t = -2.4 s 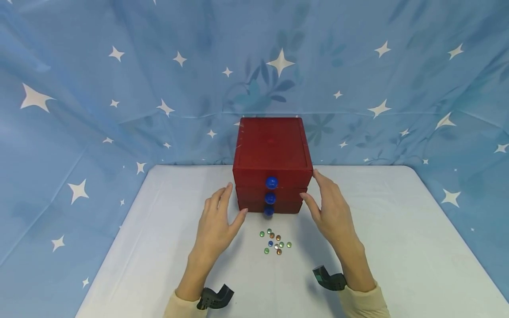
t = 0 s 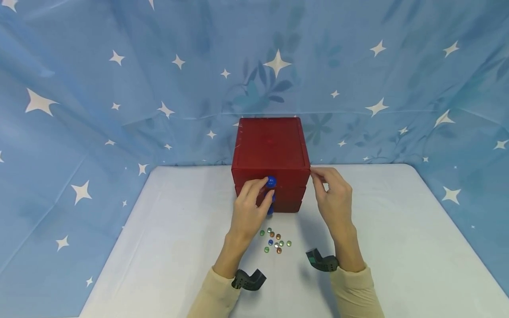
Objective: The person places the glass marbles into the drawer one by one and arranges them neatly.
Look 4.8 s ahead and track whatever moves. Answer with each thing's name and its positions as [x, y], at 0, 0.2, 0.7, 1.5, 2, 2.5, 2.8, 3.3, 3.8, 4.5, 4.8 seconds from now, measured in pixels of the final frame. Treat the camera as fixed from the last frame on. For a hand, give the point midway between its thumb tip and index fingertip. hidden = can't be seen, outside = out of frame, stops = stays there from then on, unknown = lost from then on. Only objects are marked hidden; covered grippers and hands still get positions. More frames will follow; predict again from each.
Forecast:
red top drawer with blue knob: [271, 178] [271, 178] [271, 177] [271, 178] [271, 179] [272, 181] [271, 181] [272, 183] [272, 185] [272, 189] [272, 190]
left hand: [275, 187] [275, 185] [275, 184] [276, 184] [276, 186] [276, 188] [276, 189] [276, 191] [276, 193] [277, 197] [277, 198]

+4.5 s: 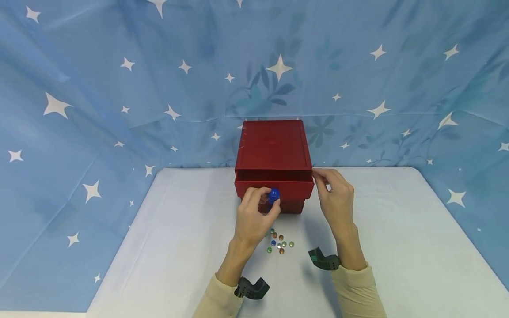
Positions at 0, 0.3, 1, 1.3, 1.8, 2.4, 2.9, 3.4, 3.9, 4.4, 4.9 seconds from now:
red top drawer with blue knob: [274, 189] [274, 190] [274, 192] [274, 192] [274, 194] [274, 196] [274, 198] stops
left hand: [279, 197] [279, 198] [279, 200] [279, 201] [279, 203] [278, 206] [278, 208] [278, 210] [278, 212] [277, 211] [267, 204]

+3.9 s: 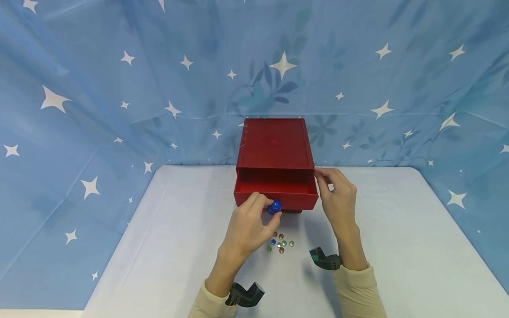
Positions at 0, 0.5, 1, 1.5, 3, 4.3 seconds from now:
left hand: [280, 211] [279, 211] [270, 204] [261, 196] [232, 172] [239, 166]

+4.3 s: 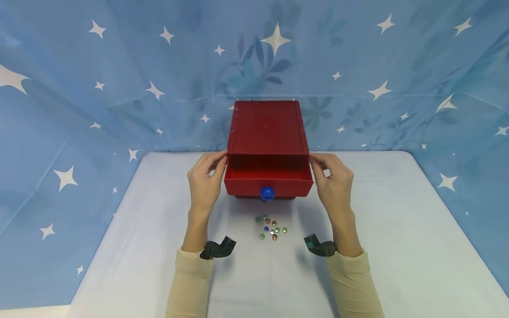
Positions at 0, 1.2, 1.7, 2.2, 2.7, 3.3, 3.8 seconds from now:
right hand: [315, 156] [316, 155] [316, 156] [317, 156] [321, 158] [320, 166] [318, 181]

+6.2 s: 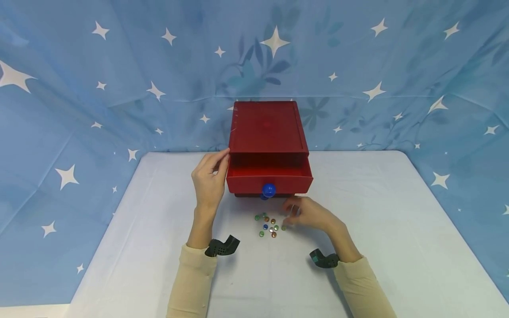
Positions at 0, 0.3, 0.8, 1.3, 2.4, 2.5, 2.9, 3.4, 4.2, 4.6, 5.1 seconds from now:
light green glass marble: [283, 227] [283, 227] [283, 227] [283, 227] [284, 228] [284, 227] [285, 227] [287, 225] [295, 218] [301, 213] [305, 208]
right hand: [287, 219] [285, 224] [286, 229] [288, 231] [289, 231] [289, 230] [289, 230] [292, 228] [301, 220] [307, 216] [312, 211]

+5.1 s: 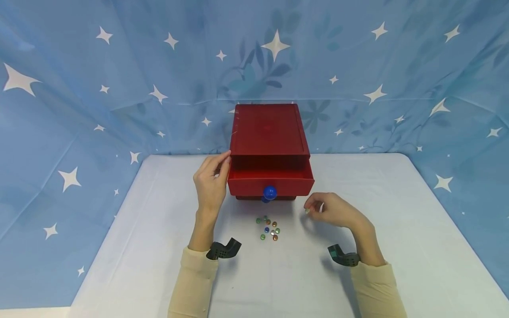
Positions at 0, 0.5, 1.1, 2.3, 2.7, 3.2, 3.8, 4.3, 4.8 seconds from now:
light green glass marble: [306, 210] [307, 207] [308, 206] [317, 198] [321, 194] [324, 190] [322, 186] [316, 181] [314, 176]
right hand: [313, 213] [313, 210] [314, 210] [322, 202] [327, 198] [330, 193] [326, 189] [321, 184] [318, 177]

